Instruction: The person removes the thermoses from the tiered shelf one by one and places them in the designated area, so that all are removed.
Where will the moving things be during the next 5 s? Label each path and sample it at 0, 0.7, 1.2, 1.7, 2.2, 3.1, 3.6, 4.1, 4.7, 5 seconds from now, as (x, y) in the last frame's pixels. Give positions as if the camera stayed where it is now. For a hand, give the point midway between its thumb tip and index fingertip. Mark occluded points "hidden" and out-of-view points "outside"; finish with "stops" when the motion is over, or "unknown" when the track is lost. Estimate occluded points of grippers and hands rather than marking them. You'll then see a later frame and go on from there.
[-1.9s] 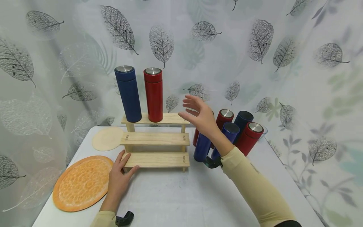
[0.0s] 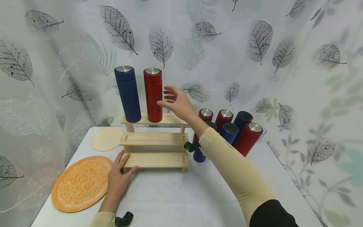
red thermos with steel top: (154, 95) (154, 96) (154, 95) (154, 95) (155, 95) (165, 99) (171, 103) (180, 107) (188, 114) (194, 118)
right hand: (162, 94) (158, 96) (157, 95) (157, 95) (157, 95) (168, 100) (174, 104) (182, 108) (192, 116) (197, 120)

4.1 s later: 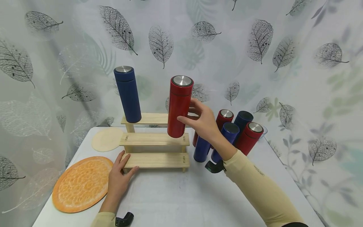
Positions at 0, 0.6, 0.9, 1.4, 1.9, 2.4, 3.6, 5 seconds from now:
red thermos with steel top: (179, 107) (188, 114) (194, 118) (201, 124) (206, 130) (209, 134) (210, 150) (208, 156)
right hand: (182, 108) (191, 116) (197, 120) (205, 126) (210, 132) (212, 136) (213, 151) (210, 157)

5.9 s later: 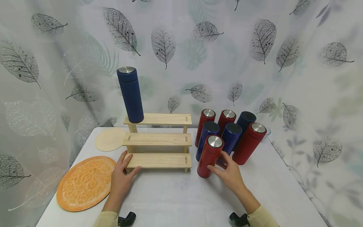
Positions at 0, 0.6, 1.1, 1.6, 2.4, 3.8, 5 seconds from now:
right hand: (213, 158) (218, 164) (210, 176) (197, 172) (179, 147) (159, 122) (145, 104)

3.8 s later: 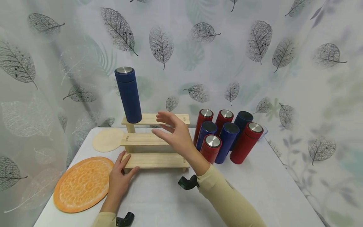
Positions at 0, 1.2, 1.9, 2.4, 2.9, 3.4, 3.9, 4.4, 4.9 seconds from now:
right hand: (157, 122) (143, 104) (140, 97) (138, 94) (134, 91) (133, 92) (131, 92) (132, 93) (133, 95)

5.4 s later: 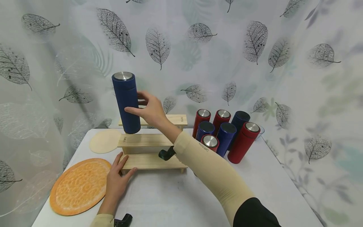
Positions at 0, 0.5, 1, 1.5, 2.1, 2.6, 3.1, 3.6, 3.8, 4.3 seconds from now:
blue thermos with steel top: (128, 103) (134, 112) (146, 123) (159, 131) (170, 140) (179, 147) (186, 153) (198, 157) (201, 159) (213, 160)
right hand: (130, 100) (137, 111) (148, 122) (162, 130) (173, 139) (182, 145) (191, 152) (202, 155) (206, 157) (217, 157)

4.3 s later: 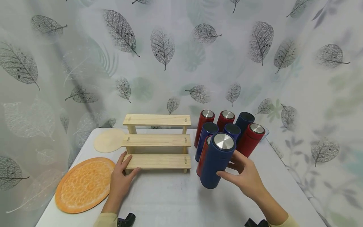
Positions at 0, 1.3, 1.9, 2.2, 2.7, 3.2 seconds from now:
blue thermos with steel top: (217, 161) (234, 158) stops
right hand: (221, 158) (239, 155) stops

